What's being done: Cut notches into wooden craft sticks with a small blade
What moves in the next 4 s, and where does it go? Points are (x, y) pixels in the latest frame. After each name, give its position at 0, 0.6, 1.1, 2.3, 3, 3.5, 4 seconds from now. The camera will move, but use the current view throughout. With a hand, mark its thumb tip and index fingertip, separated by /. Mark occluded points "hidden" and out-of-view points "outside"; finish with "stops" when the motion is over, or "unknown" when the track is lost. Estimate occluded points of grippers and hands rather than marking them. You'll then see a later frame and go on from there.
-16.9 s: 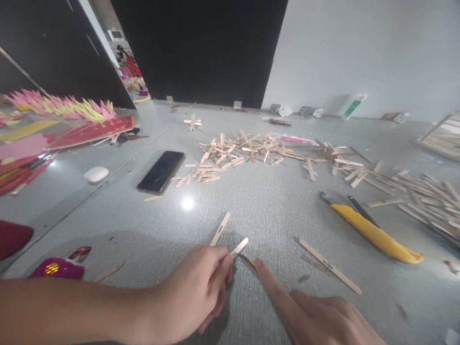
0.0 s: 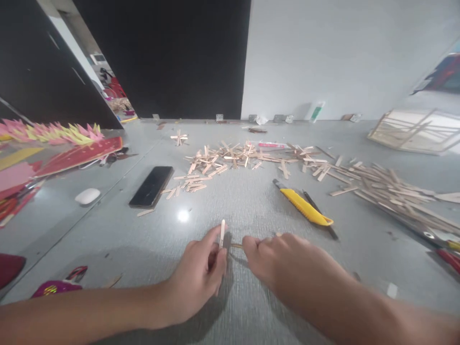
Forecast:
small thin craft blade: (238, 246) (239, 242) (235, 242) (228, 240) (231, 242) (232, 241) (225, 240)
left hand: (229, 250)/(233, 235) (229, 252)/(232, 249) (230, 255)/(232, 257) (228, 244)/(232, 251) (228, 245)/(233, 244) (228, 245)/(233, 238) (229, 247)/(236, 249)
right hand: (267, 268)/(255, 259) (285, 263)/(259, 266) (268, 258)/(266, 274) (265, 272)/(265, 279) (267, 264)/(257, 270) (267, 254)/(256, 264) (268, 250)/(255, 261)

